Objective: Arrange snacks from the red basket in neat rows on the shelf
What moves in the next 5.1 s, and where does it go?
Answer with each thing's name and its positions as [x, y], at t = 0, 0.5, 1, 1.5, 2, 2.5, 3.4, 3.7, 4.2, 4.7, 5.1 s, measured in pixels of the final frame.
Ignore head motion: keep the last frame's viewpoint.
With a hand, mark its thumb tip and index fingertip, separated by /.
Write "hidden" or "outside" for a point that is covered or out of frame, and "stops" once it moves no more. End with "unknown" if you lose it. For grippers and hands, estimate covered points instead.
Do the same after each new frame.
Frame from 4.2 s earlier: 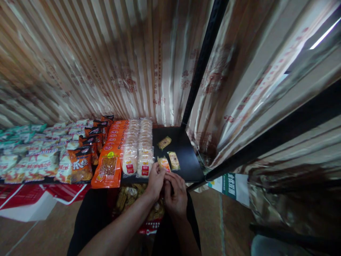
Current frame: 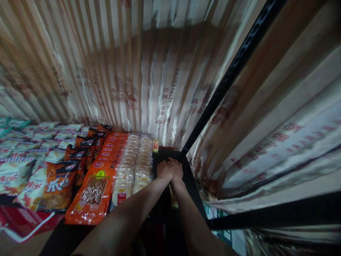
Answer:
small yellow snack packet: hidden [170, 168] [169, 168] [168, 179] [163, 188] [164, 187] [169, 165] [168, 158] [167, 152] [166, 147] [164, 146]
left hand: [173, 165]/[174, 165] [169, 172]/[170, 171] [171, 171]/[171, 166] unknown
right hand: [168, 165]/[167, 161] [175, 167]/[172, 164] [172, 164]/[169, 163] [172, 171]/[168, 169] [169, 185]/[167, 180] [169, 191]/[167, 182] [171, 170]/[171, 166] [170, 163]/[169, 159] [168, 156]/[168, 153] [167, 151]/[168, 149] [165, 150]/[166, 148]

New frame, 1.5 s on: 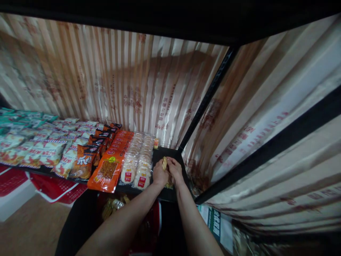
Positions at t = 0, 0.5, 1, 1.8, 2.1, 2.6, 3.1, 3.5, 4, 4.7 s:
small yellow snack packet: [165, 164] [160, 170] [161, 169] [166, 156] [166, 152] [165, 148] [165, 144] stops
right hand: [167, 159]/[165, 158] [165, 168]/[163, 166] [165, 171]/[163, 166] [168, 160]/[167, 158] [167, 157]/[167, 154] [166, 152]/[166, 150] [165, 148]/[166, 147] [164, 147]/[165, 146] [163, 147]/[164, 146] [164, 150]/[164, 148]

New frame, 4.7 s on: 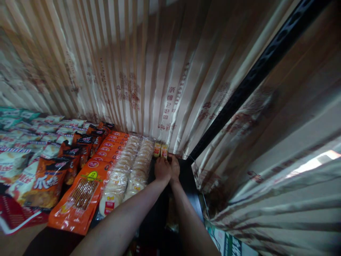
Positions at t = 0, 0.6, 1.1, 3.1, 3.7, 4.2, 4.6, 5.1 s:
small yellow snack packet: [172, 215] [172, 215] [173, 203] [169, 195] [173, 183] [174, 172] [174, 166] [174, 159]
left hand: [165, 160]/[167, 161] [168, 184]/[170, 182] [174, 210]/[170, 205] unknown
right hand: [167, 161]/[167, 156] [176, 179]/[173, 174] [180, 208]/[178, 196] [173, 203]/[171, 198] [176, 188]/[176, 184] [175, 177]/[176, 174] [176, 171]/[176, 168] [176, 163]/[177, 160]

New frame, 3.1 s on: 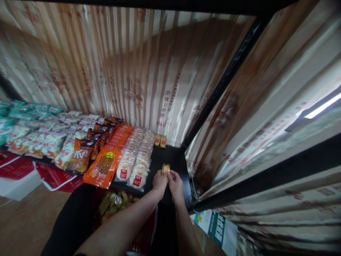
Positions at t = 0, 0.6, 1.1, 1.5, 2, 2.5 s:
small yellow snack packet: [166, 170] [170, 163] [171, 156] [172, 152] [172, 147] [171, 143]
right hand: [169, 173]/[168, 171] [171, 164]/[172, 163] [172, 158]/[173, 157] [173, 154]/[173, 153] [173, 149]/[174, 148] [172, 146]/[172, 145]

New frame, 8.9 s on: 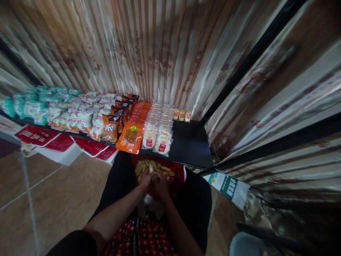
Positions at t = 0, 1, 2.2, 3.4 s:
small yellow snack packet: [151, 171] [165, 173] [191, 145] [198, 123]
left hand: [154, 174]/[153, 171] [163, 179]/[163, 174] [186, 148]/[187, 145] [196, 127]/[196, 126]
right hand: [156, 178]/[152, 174] [167, 180]/[166, 176] [191, 151]/[193, 146] [198, 129]/[200, 126]

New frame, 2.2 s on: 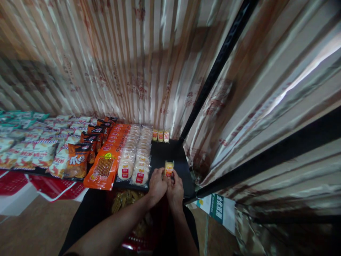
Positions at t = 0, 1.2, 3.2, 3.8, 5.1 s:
small yellow snack packet: [169, 169] [175, 143] [171, 134] [168, 136] [168, 136]
left hand: [164, 175]/[165, 170] [173, 148]/[174, 146] [169, 141]/[171, 139] [132, 158]/[127, 146] [137, 151]/[133, 141]
right hand: [169, 177]/[172, 170] [175, 150]/[177, 146] unknown

